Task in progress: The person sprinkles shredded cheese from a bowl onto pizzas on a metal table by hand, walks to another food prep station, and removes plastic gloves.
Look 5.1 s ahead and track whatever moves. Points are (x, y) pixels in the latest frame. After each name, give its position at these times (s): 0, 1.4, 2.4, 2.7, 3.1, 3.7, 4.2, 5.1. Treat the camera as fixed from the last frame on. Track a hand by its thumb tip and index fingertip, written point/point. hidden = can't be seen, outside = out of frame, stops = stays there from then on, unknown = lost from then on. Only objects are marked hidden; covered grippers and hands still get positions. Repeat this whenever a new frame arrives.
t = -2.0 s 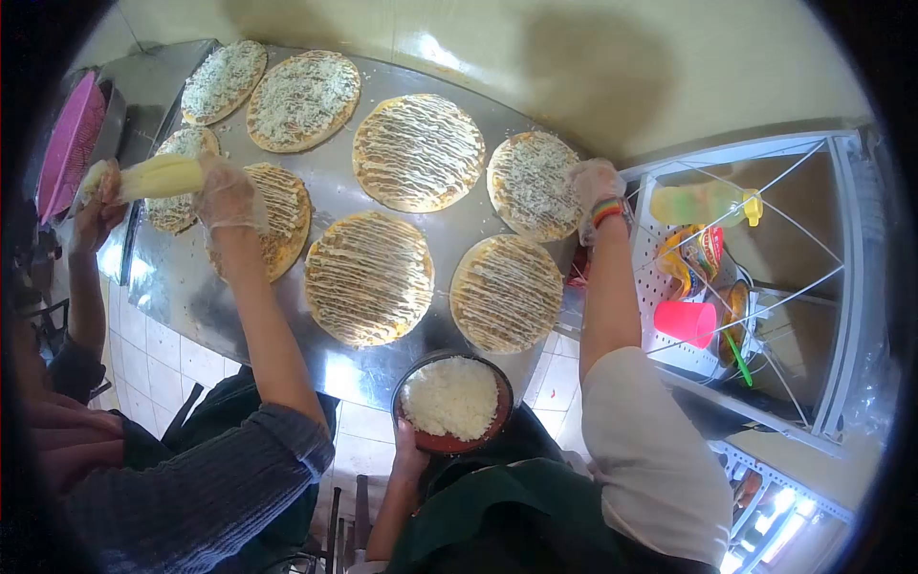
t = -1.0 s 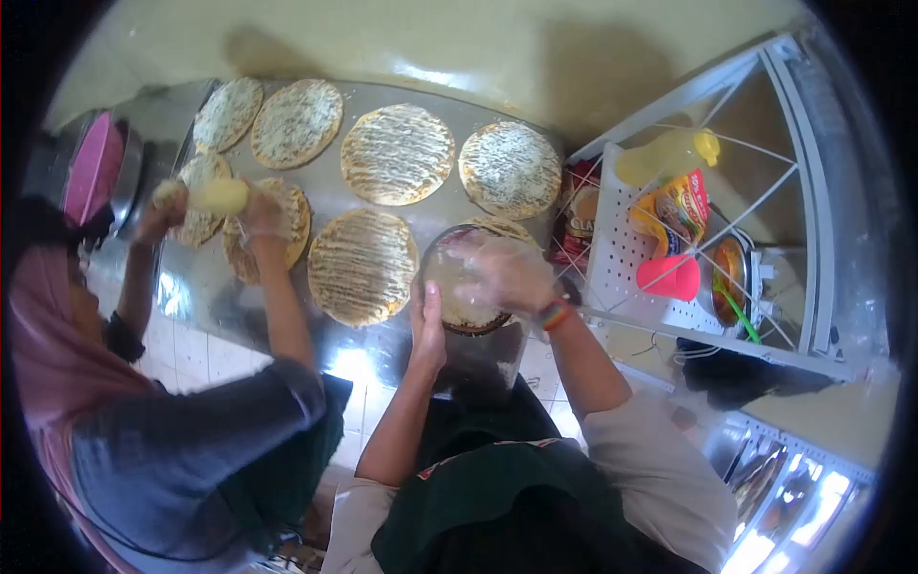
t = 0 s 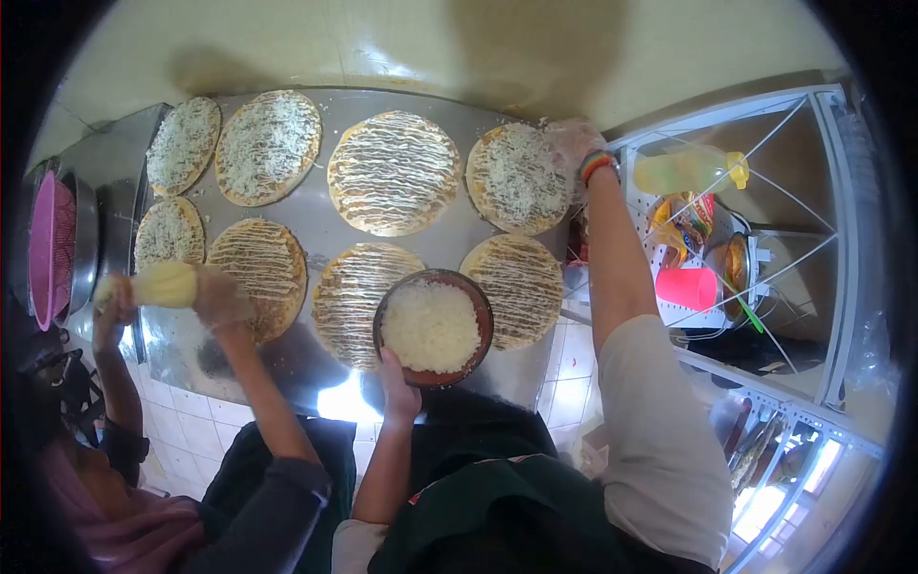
red bowl of shredded cheese: (433, 327) (415, 344) (424, 331) (451, 333) (488, 351) (447, 362) (385, 400) (422, 373)
left hand: (381, 350)/(395, 327) (359, 368)/(377, 338) (376, 355)/(389, 331) (411, 348)/(409, 322) (459, 370)/(447, 342) (400, 383)/(409, 356) (339, 429)/(356, 393) (378, 394)/(386, 361)
right hand: (553, 153)/(551, 142) (541, 154)/(542, 152) (542, 235)/(538, 226) (502, 316)/(499, 293) (495, 396)/(490, 367) (537, 328)/(527, 309) (515, 252)/(522, 244) (510, 351)/(506, 340)

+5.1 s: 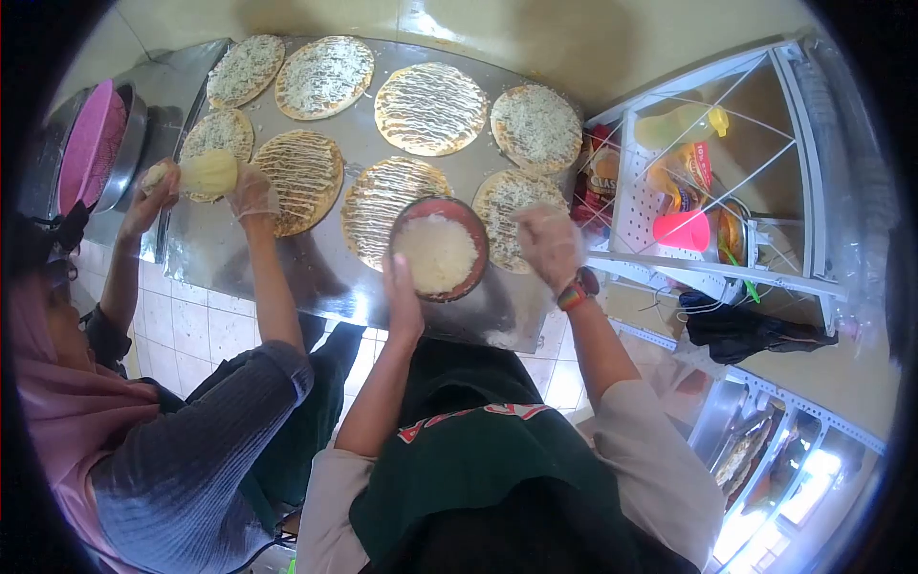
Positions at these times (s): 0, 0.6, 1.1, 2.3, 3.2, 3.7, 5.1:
red bowl of shredded cheese: (438, 248) (499, 257) (433, 261) (426, 257) (440, 253) (489, 265) (446, 259)
left hand: (395, 256)/(406, 240) (458, 253)/(456, 244) (389, 271)/(389, 261) (381, 268)/(392, 252) (396, 262)/(405, 247) (460, 257)/(447, 243) (403, 257)/(411, 246)
right hand: (518, 235)/(515, 226) (480, 282)/(471, 270) (526, 196)/(528, 191) (531, 250)/(531, 251) (532, 260)/(523, 255) (485, 267)/(486, 246) (554, 233)/(561, 229)

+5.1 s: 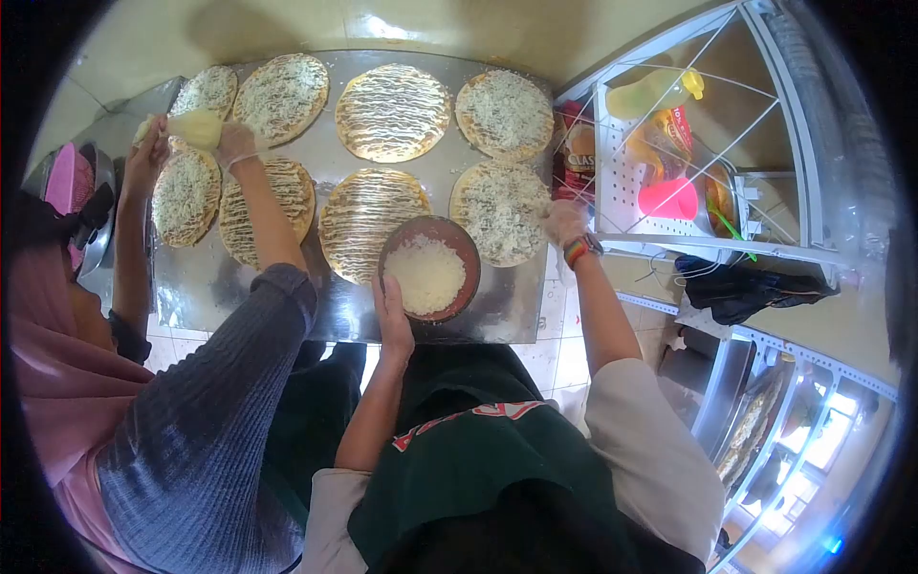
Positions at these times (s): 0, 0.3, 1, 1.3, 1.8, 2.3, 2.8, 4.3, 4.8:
red bowl of shredded cheese: (429, 268) (439, 262) (419, 247) (388, 278) (339, 338) (328, 340) (328, 336) (315, 321) (290, 332)
left hand: (384, 275)/(392, 260) (403, 264)/(402, 250) (396, 257)/(380, 248) (357, 292)/(353, 276) (310, 368)/(312, 345) (300, 371)/(305, 349) (299, 370)/(303, 345) (289, 355)/(294, 334) (265, 369)/(273, 344)
right hand: (538, 221)/(544, 215) (507, 238)/(502, 229) (411, 275)/(418, 259) (404, 253)/(392, 244) (357, 195)/(363, 186) (356, 248)/(355, 249) (372, 246)/(367, 244) (343, 229)/(343, 224) (391, 175)/(400, 172)

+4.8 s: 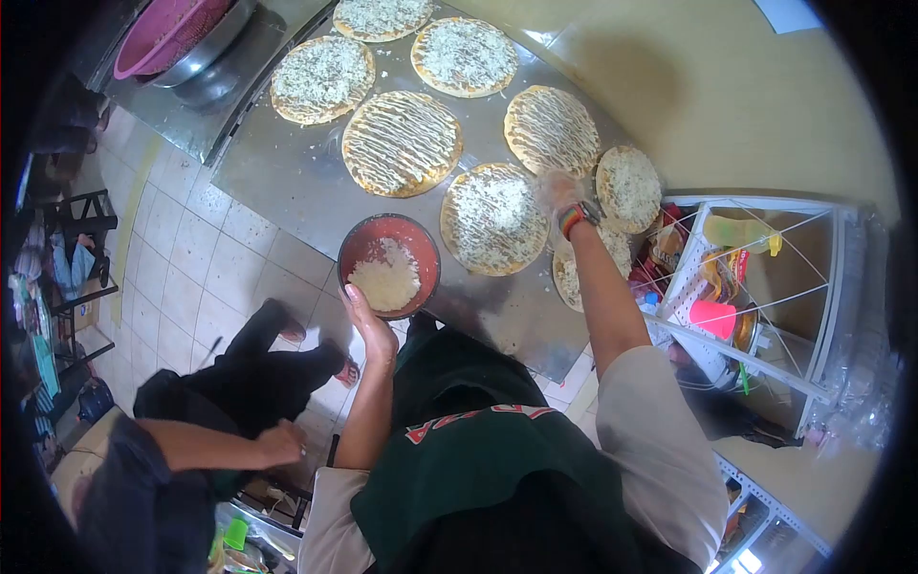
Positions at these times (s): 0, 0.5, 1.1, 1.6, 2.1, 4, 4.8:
red bowl of shredded cheese: (389, 267) (396, 279) (407, 287) (440, 207) (488, 152) (399, 127) (414, 129)
left hand: (346, 289)/(356, 269) (354, 303)/(363, 279) (365, 316)/(373, 291) (393, 185)/(402, 180) (475, 134)/(459, 128) (347, 125)/(368, 122) (367, 121)/(386, 121)
right hand: (537, 185)/(542, 187) (508, 222)/(505, 215) (509, 235)/(496, 225) (421, 197)/(419, 183) (453, 189)/(458, 175) (554, 129)/(553, 130) (575, 137)/(581, 141)

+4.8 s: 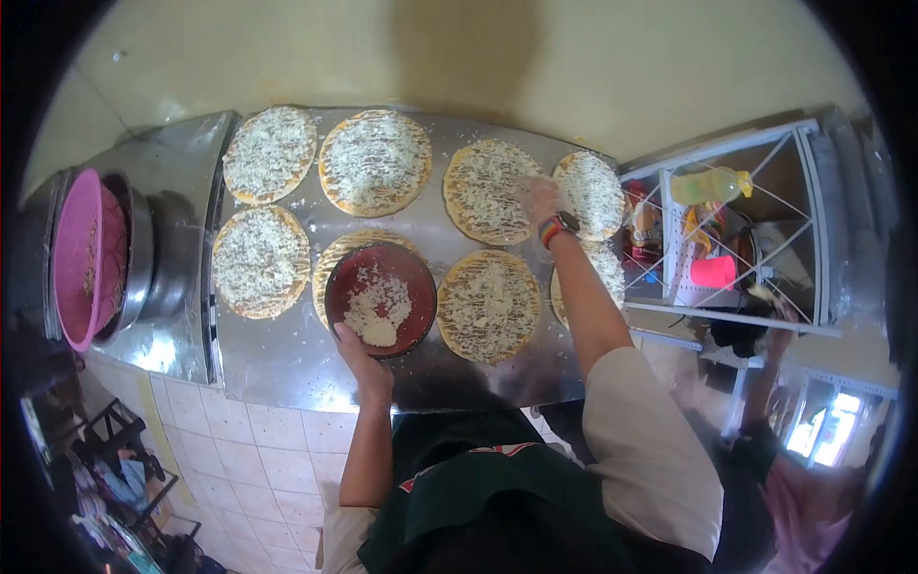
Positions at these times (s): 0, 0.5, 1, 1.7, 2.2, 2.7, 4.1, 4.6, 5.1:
red bowl of shredded cheese: (380, 300) (486, 304) (554, 335) (491, 421) (552, 495) (570, 505) (555, 510) (555, 506) (548, 505)
left hand: (338, 326)/(350, 302) (447, 306)/(443, 285) (540, 338)/(507, 307) (471, 412)/(482, 390) (553, 491)/(557, 478) (574, 506)/(573, 490) (563, 502)/(566, 494) (561, 496)/(564, 488) (552, 496)/(560, 488)
right hand: (519, 189)/(525, 187) (471, 332)/(475, 320) (511, 352)/(513, 351) (487, 439)/(496, 419) (520, 503)/(525, 494) (543, 497)/(554, 489) (523, 505)/(533, 496) (528, 514)/(535, 514) (523, 525)/(535, 512)

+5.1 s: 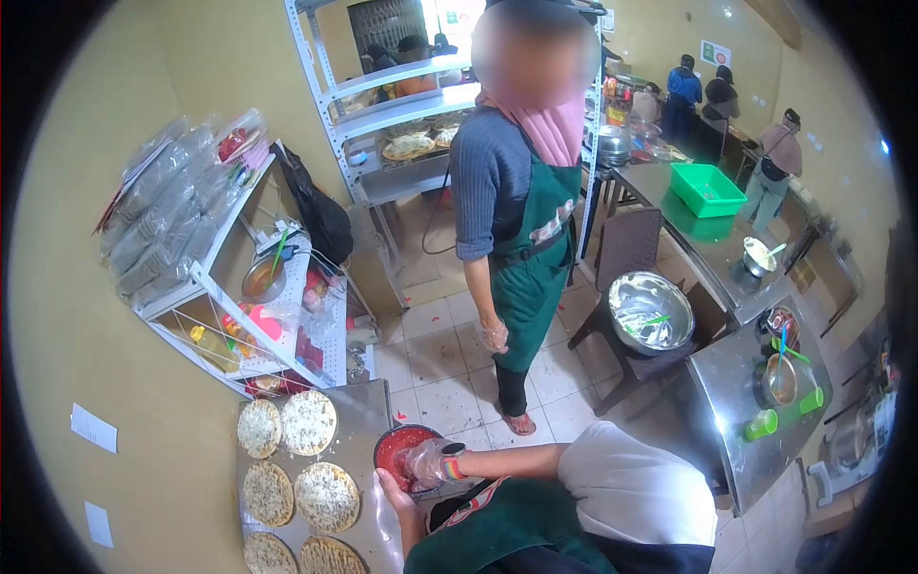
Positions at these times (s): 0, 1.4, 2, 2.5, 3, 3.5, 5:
red bowl of shredded cheese: (409, 458) (399, 471) (391, 480) (377, 496) (347, 528) (314, 530) outside
left hand: (378, 470)/(392, 451) (365, 484)/(385, 468) (357, 493)/(377, 475) (350, 513)/(359, 500) (332, 542)/(340, 535) (309, 536)/(315, 545) outside
right hand: (418, 483)/(417, 467) (410, 495)/(411, 486) (404, 505)/(409, 496) (377, 524)/(385, 515) (362, 556)/(362, 545) (350, 538)/(341, 536) outside

